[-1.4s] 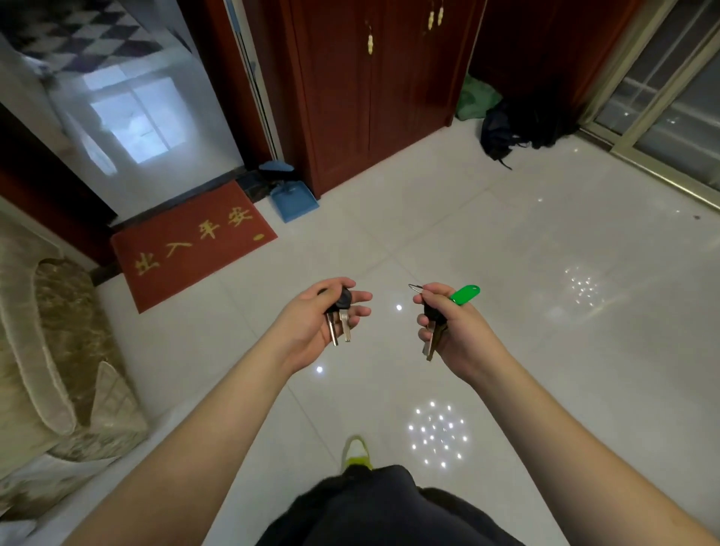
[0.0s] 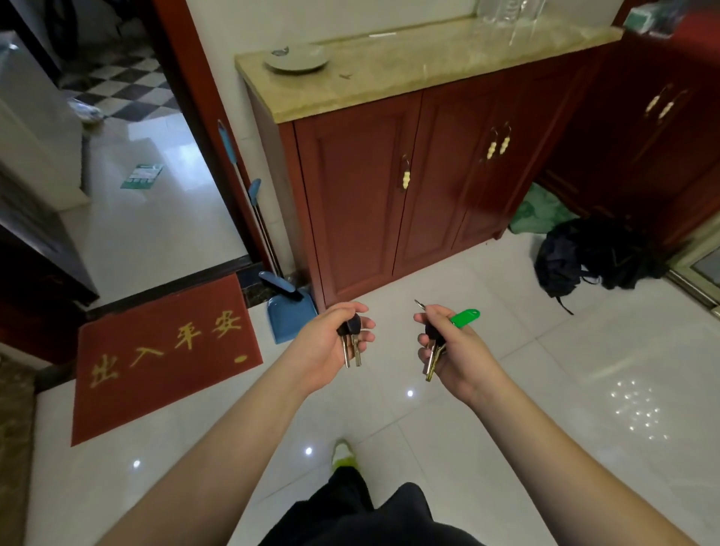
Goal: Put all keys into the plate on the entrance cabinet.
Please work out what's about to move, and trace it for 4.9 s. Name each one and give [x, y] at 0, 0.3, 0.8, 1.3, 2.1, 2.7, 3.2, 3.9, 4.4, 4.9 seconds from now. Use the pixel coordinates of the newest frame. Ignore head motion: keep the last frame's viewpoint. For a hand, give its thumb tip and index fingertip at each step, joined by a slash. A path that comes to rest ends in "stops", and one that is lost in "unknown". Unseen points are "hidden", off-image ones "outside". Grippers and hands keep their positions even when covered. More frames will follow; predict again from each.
bunch of black-headed keys: [350, 334] [322, 249] [334, 159] [321, 82] [287, 49] [284, 64] [285, 53] [285, 57] [286, 61] [285, 63]
bunch of keys with green tag: [439, 335] [402, 242] [393, 154] [366, 73] [323, 34] [309, 36] [303, 31] [312, 41] [307, 47] [305, 51]
left hand: [354, 313]/[367, 312] [325, 231]/[336, 232] [334, 141]/[342, 140] [318, 66]/[325, 63] [286, 52]/[289, 43] [292, 63]/[284, 57] [284, 28]/[285, 36] [273, 30]/[276, 43] [278, 39]/[277, 48] [281, 40]/[279, 46]
right hand: [424, 310]/[421, 313] [391, 223]/[388, 225] [386, 147]/[381, 144] [357, 68]/[351, 70] [317, 30]/[312, 28] [298, 34]/[292, 36] [292, 30]/[283, 31] [302, 37]/[292, 41] [301, 48]/[292, 41] [299, 36]/[288, 22]

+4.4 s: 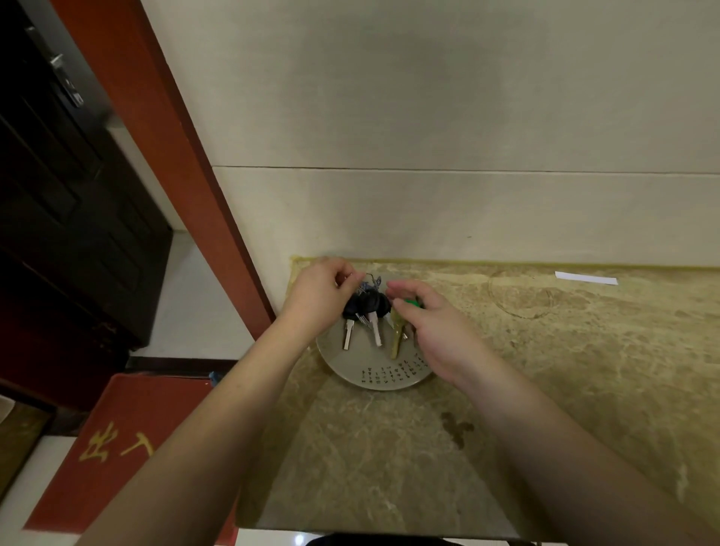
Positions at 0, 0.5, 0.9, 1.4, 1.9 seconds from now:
left hand: [360, 271]/[353, 282] [368, 268]/[359, 279] [366, 286]/[356, 280] [351, 303]/[360, 282] [362, 310]/[367, 287]
right hand: [394, 303]/[384, 283] [394, 291]/[385, 262] [385, 311]/[376, 286] [390, 317]/[376, 299] [399, 317]/[384, 296]

